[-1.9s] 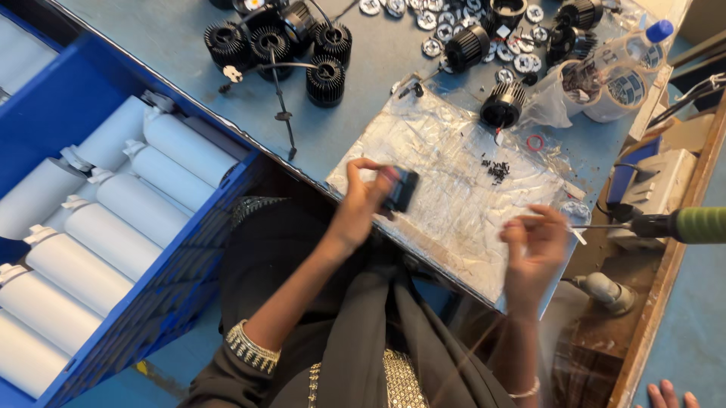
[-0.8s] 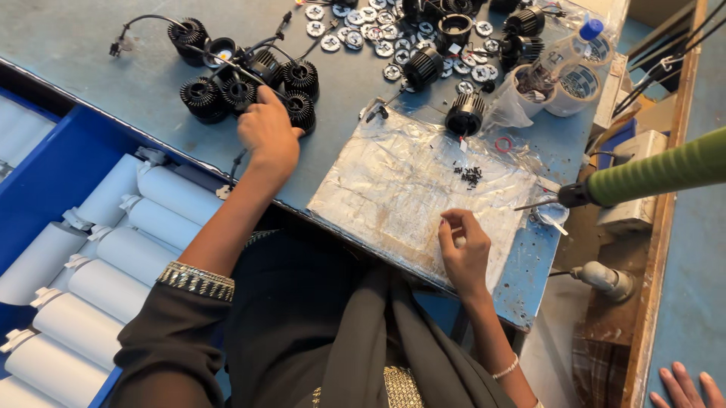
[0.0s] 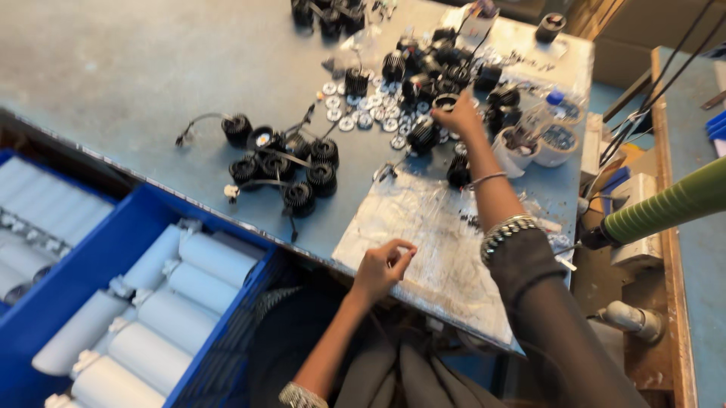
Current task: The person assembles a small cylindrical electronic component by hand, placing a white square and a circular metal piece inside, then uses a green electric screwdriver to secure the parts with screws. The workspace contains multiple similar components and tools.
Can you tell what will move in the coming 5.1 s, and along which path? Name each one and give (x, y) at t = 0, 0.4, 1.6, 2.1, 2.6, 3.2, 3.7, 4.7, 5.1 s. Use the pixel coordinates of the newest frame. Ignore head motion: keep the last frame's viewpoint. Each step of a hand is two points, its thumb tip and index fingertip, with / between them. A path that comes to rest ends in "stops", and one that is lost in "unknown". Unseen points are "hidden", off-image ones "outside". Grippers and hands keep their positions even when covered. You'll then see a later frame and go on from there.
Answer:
black finned cylindrical housing with wired white square chip: (446, 108) (440, 110) (410, 281) (402, 282) (382, 275) (425, 298) (443, 295) (426, 293) (425, 295)
left hand: (415, 253)/(415, 249) (402, 259)/(402, 257) (421, 295)/(421, 263) (406, 277)/(398, 265) (395, 274)/(370, 247) (451, 332)/(425, 268) (463, 336)/(448, 266) (431, 294)/(428, 275) (433, 295)/(432, 285)
right hand: (429, 109)/(465, 84) (427, 112)/(446, 97) (447, 280)/(425, 315) (413, 311)/(412, 312) (406, 332)/(399, 322) (466, 314)/(469, 299) (459, 296)/(461, 283) (453, 305)/(449, 286) (448, 304)/(447, 291)

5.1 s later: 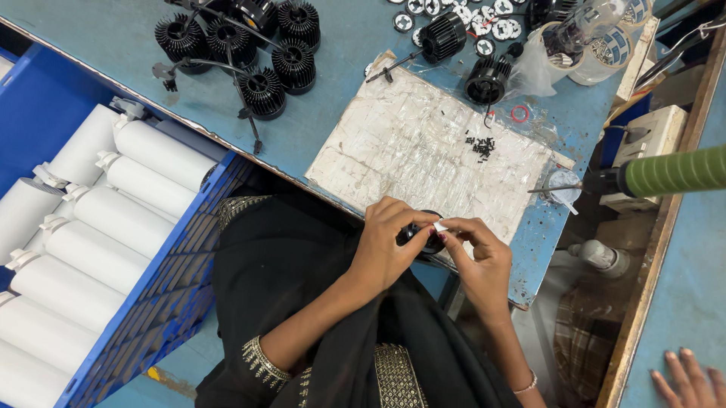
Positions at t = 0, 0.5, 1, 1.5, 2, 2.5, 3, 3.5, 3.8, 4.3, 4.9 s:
black finned cylindrical housing with wired white square chip: (422, 231) (425, 233) (425, 232) (435, 224) stops
thin flat paste applicator stick: (568, 206) (568, 206) (568, 206) (568, 206) (568, 206) (602, 206) (594, 202) (591, 209) (588, 205) (588, 206) (587, 217)
right hand: (444, 239)/(445, 224) (444, 239)/(452, 218) (443, 236)/(447, 225) (422, 245)/(447, 200) (585, 234)/(603, 220) (609, 214)/(610, 208) (600, 218)/(599, 211) (603, 218)/(599, 208) (615, 220)/(610, 213) (603, 214)/(601, 207) (600, 224)/(596, 221)

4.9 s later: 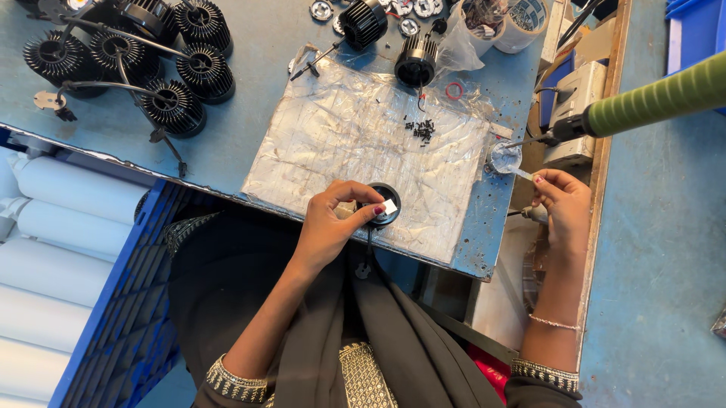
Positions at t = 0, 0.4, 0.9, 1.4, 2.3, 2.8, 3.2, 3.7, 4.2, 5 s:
thin flat paste applicator stick: (523, 173) (529, 178) (423, 213) (405, 220) (403, 222) (407, 217) (411, 214) (409, 211) (403, 219) (407, 211)
left hand: (380, 210)/(378, 203) (379, 208)/(378, 199) (376, 215)/(374, 194) (374, 216)/(370, 192) (372, 214)/(363, 191) (375, 214)/(367, 197) stops
right hand: (537, 178)/(534, 176) (546, 184)/(545, 182) (443, 222)/(443, 215) (422, 228)/(422, 224) (427, 231)/(422, 228) (429, 222)/(426, 215) (434, 215)/(432, 210) (432, 216)/(431, 208) (424, 226)/(418, 223) (429, 219)/(430, 211)

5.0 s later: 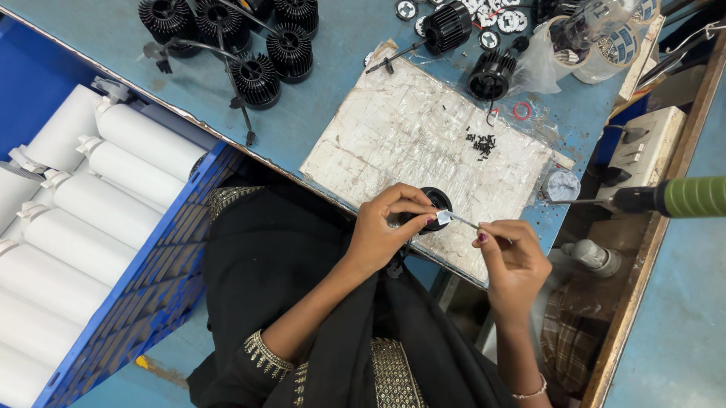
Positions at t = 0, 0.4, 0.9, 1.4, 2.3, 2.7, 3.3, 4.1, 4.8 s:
thin flat paste applicator stick: (464, 221) (455, 235) (470, 243) (592, 214) (572, 208) stops
left hand: (429, 218)/(424, 204) (430, 217)/(422, 205) (428, 217)/(421, 205) (429, 217)/(423, 198) (428, 215)/(424, 198) (430, 209)/(424, 193) (435, 210)/(426, 191) (445, 241)/(440, 207) (444, 232)/(440, 200)
right hand: (483, 234)/(485, 226) (461, 256)/(464, 255) (481, 250)/(484, 247) (609, 231)/(608, 227) (579, 237)/(577, 234) (535, 233)/(540, 225) (452, 210)/(450, 213) (454, 206)/(456, 215) (456, 223)/(457, 204)

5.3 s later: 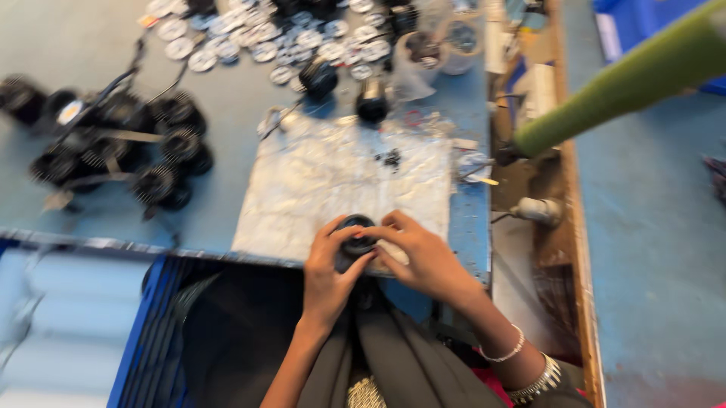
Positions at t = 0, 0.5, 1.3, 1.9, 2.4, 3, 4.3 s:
black finned cylindrical housing with wired white square chip: (356, 236) (357, 243) (347, 248) (355, 248) (355, 246) (370, 262) (358, 266)
left hand: (369, 255)/(356, 227) (370, 263)/(355, 239) (371, 275)/(344, 242) (376, 268)/(352, 238) (374, 266)/(350, 238) (385, 288)/(356, 252) (374, 288)/(354, 262)
right hand: (378, 253)/(363, 230) (383, 250)/(385, 235) (374, 267)/(359, 248) (389, 247)/(373, 230) (385, 250)/(379, 240) (389, 283)/(374, 268) (387, 271)/(364, 258)

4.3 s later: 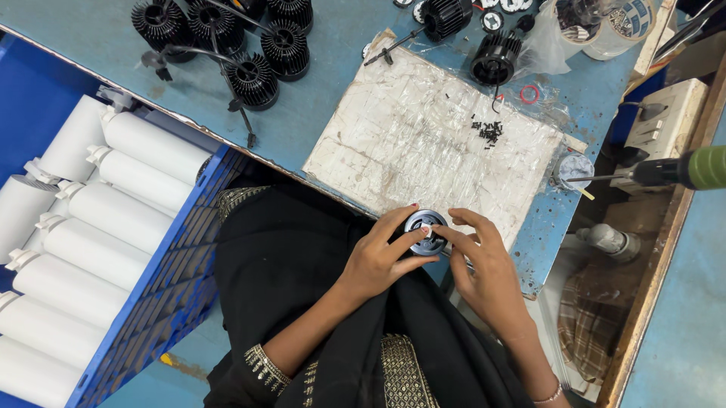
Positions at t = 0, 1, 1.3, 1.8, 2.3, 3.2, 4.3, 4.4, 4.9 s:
left hand: (431, 260)/(424, 227) (431, 259)/(423, 229) (431, 258)/(424, 228) (430, 258)/(422, 227) (430, 261)/(419, 239) (426, 255)/(416, 232) (417, 260)/(416, 228) stops
right hand: (454, 251)/(437, 228) (459, 259)/(437, 234) (461, 264)/(437, 237) (465, 255)/(440, 228) (455, 255)/(429, 229) (452, 252)/(431, 228) (444, 250)/(430, 232) stops

